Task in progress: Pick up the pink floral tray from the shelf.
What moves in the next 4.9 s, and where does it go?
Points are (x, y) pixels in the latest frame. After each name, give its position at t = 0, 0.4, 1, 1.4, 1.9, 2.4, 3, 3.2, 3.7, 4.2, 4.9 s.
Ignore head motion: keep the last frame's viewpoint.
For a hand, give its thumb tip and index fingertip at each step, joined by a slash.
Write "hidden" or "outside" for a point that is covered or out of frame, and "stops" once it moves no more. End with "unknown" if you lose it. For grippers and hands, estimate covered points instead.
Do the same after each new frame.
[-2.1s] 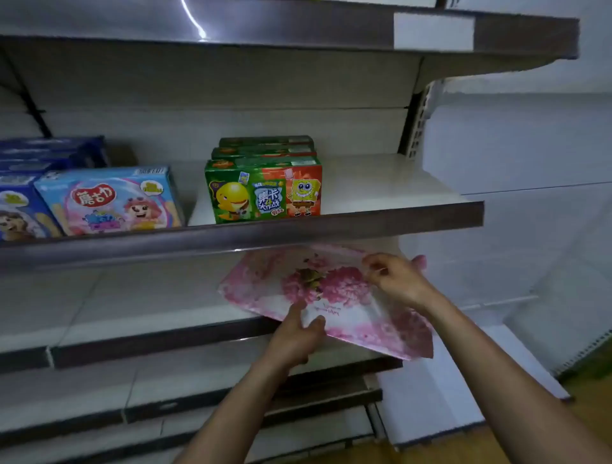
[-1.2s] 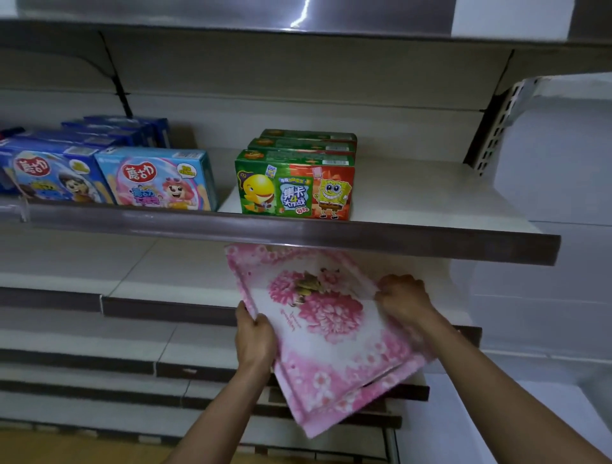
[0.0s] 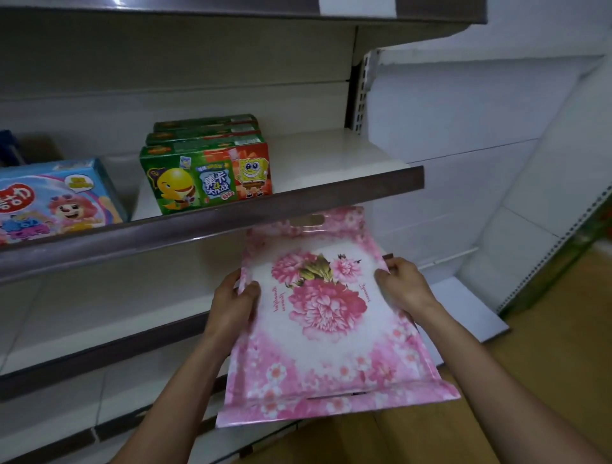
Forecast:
pink peony-print tray: (323, 311) (384, 329) (570, 338) outside outside outside outside outside outside outside outside
left hand: (255, 283)/(257, 271) (322, 284)/(324, 269) (491, 264)/(503, 254) (610, 273)/outside outside outside outside outside outside outside outside
right hand: (380, 271)/(378, 277) (455, 304)/(453, 303) outside outside outside outside outside outside outside outside outside

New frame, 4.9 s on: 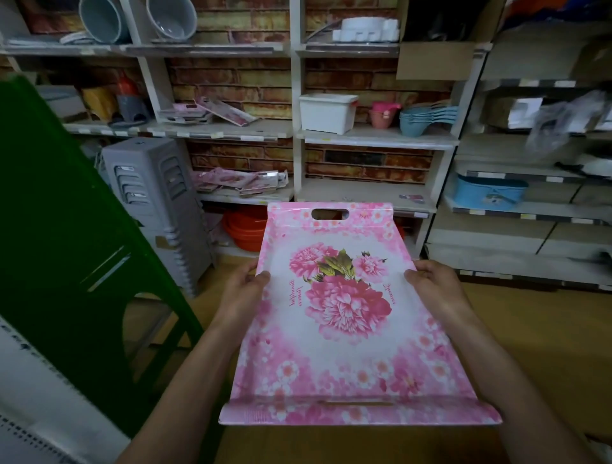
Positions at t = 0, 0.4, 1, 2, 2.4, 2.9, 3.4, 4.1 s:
pink peony-print tray: (341, 302) (329, 255) (303, 214) (298, 163) (278, 150) (264, 142) (266, 130) (261, 125)
left hand: (266, 270)/(267, 262) (270, 229)/(273, 224) (254, 196)/(257, 197) (263, 151)/(267, 150) (246, 139)/(250, 139) (234, 132)/(238, 132) (240, 122)/(243, 119) (240, 119)/(243, 115)
right hand: (406, 271)/(400, 269) (382, 231)/(378, 230) (343, 195)/(338, 195) (323, 149)/(324, 154) (302, 137)/(300, 138) (285, 131)/(282, 133) (284, 120)/(282, 121) (279, 117)/(279, 120)

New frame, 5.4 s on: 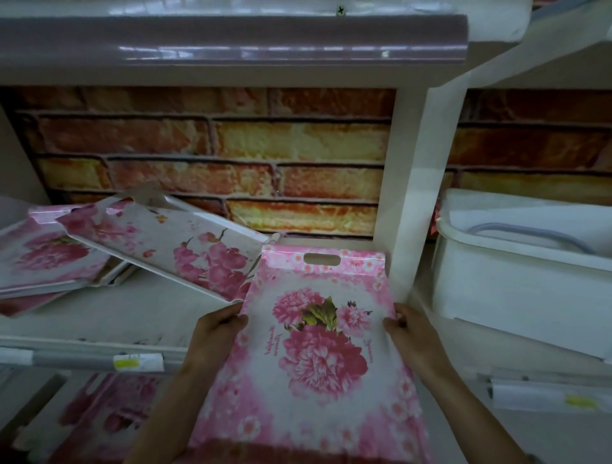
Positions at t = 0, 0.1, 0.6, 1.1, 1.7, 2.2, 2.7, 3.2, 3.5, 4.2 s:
pink peony-print tray: (317, 354) (318, 347) (327, 332) (329, 322) (328, 323) (327, 319) (327, 307) (328, 300) (328, 296) (328, 287)
left hand: (245, 319)/(250, 303) (246, 314)/(252, 300) (260, 306)/(262, 296) (260, 301)/(265, 299) (257, 314)/(264, 308) (258, 331)/(262, 329) (260, 316)/(263, 317) (257, 308)/(265, 299) stops
right hand: (387, 317)/(376, 316) (388, 310)/(378, 307) (392, 311)/(384, 311) (390, 310)/(377, 294) (393, 315)/(386, 297) (403, 343)/(383, 323) (398, 326)/(382, 315) (395, 317)/(382, 314) (394, 312)/(381, 307) (392, 301)/(383, 298)

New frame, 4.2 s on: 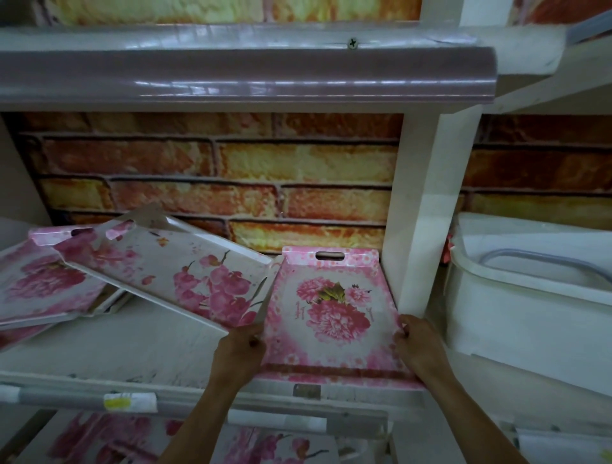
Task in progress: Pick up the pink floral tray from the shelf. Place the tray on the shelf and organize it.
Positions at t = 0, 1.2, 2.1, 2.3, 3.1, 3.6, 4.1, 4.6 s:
white tray with pink orchids: (174, 271) (174, 271) (174, 271) (174, 271) (183, 277) (184, 280) (184, 288) (185, 294)
left hand: (258, 347)/(271, 329) (236, 326)/(217, 325) (163, 307)/(148, 304) (164, 300)/(153, 298) (177, 289)/(171, 289) (174, 291)/(174, 288) (149, 301)/(154, 296) (118, 305)/(140, 313)
right hand: (403, 333)/(393, 330) (360, 325)/(355, 312) (232, 298)/(225, 283) (227, 290)/(219, 275) (237, 268)/(244, 253) (231, 271)/(240, 253) (232, 265)/(236, 250) (239, 258)/(244, 247)

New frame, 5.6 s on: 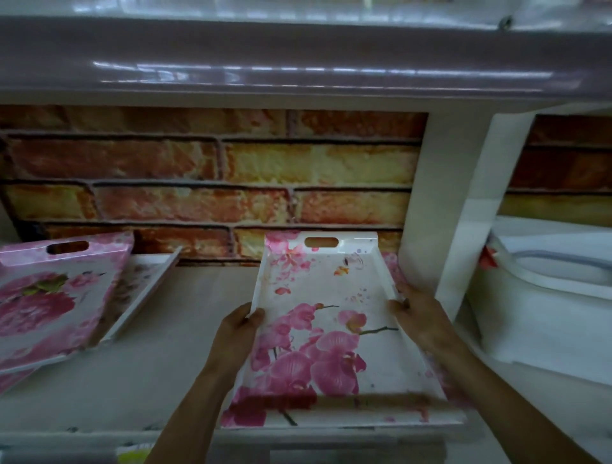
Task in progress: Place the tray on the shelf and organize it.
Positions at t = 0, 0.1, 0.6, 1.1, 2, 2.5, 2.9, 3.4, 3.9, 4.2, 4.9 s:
white tray with pink orchids: (330, 327) (338, 329) (363, 330) (368, 325) (374, 330) (373, 330) (376, 335) (211, 290) stops
left hand: (261, 309)/(274, 307) (273, 310)/(284, 307) (299, 314)/(308, 310) (300, 313)/(305, 308) (302, 315)/(300, 313) (304, 315)/(303, 314) (291, 318)/(296, 316) (279, 332)/(290, 330) (190, 326)/(204, 321) (129, 294)/(138, 299) outside
right hand: (390, 297)/(390, 286) (404, 305)/(401, 286) (427, 325)/(424, 300) (421, 320)/(417, 300) (425, 326)/(415, 311) (421, 327)/(421, 306) (421, 325)/(422, 311) (377, 332)/(369, 319) (305, 332)/(295, 320) (234, 324)/(227, 313) (95, 295)/(82, 292)

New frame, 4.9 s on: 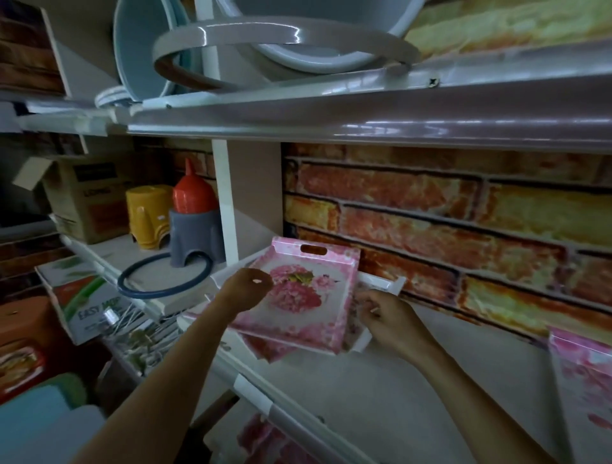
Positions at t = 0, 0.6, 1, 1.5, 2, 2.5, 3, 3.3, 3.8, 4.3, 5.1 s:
pink peony-print tray: (290, 297) (290, 299) (294, 304) (316, 301) (378, 313) (453, 345) (584, 408) outside outside outside outside
left hand: (270, 282)/(272, 281) (241, 285)/(241, 284) (241, 286)/(233, 289) (257, 292)/(253, 298) (317, 288)/(319, 291) (387, 304)/(386, 321) (497, 344)/(490, 364) (534, 365)/(522, 387) (573, 404)/(558, 424) (587, 426)/(580, 447) (583, 420)/(568, 428)
right hand: (359, 308)/(348, 300) (337, 316)/(337, 303) (337, 310)/(336, 292) (371, 308)/(363, 301) (453, 326)/(445, 320) (573, 374)/(554, 361) outside outside outside outside outside

